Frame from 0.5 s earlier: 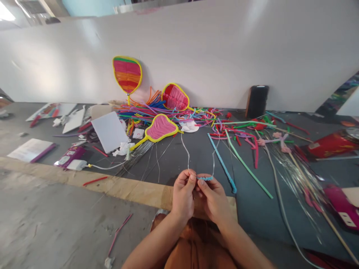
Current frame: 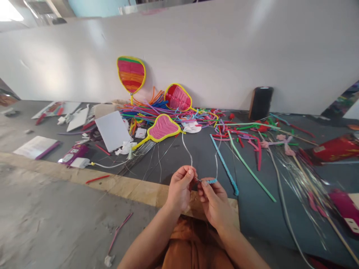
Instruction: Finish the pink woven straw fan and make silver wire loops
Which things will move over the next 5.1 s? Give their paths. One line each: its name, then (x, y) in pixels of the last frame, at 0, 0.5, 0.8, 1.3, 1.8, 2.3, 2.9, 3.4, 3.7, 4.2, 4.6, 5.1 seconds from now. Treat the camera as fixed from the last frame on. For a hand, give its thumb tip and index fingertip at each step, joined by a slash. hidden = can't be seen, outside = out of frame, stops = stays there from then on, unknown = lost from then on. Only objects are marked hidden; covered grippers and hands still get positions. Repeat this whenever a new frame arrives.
silver wire loop with blue wrap: (200, 158) (200, 158) (201, 158) (199, 159) (198, 159) (206, 165) (206, 165) (198, 164) stops
left hand: (193, 170)/(193, 174) (193, 167)/(192, 170) (193, 164)/(192, 168) (188, 159)/(189, 161) (191, 162)/(187, 159) (194, 166)/(192, 163) (195, 169)/(194, 166) (184, 163)/(184, 158) (181, 170)/(183, 167) (204, 214)/(206, 218) (190, 220)/(193, 229) (187, 209)/(186, 219)
right hand: (203, 181)/(202, 182) (202, 183)/(202, 184) (203, 182)/(202, 185) (201, 184)/(199, 186) (211, 179)/(206, 173) (218, 168)/(215, 164) (216, 169)/(210, 169) (233, 178)/(229, 173) (238, 183)/(234, 180) (211, 214)/(210, 218) (202, 221)/(200, 219) (220, 211)/(218, 214)

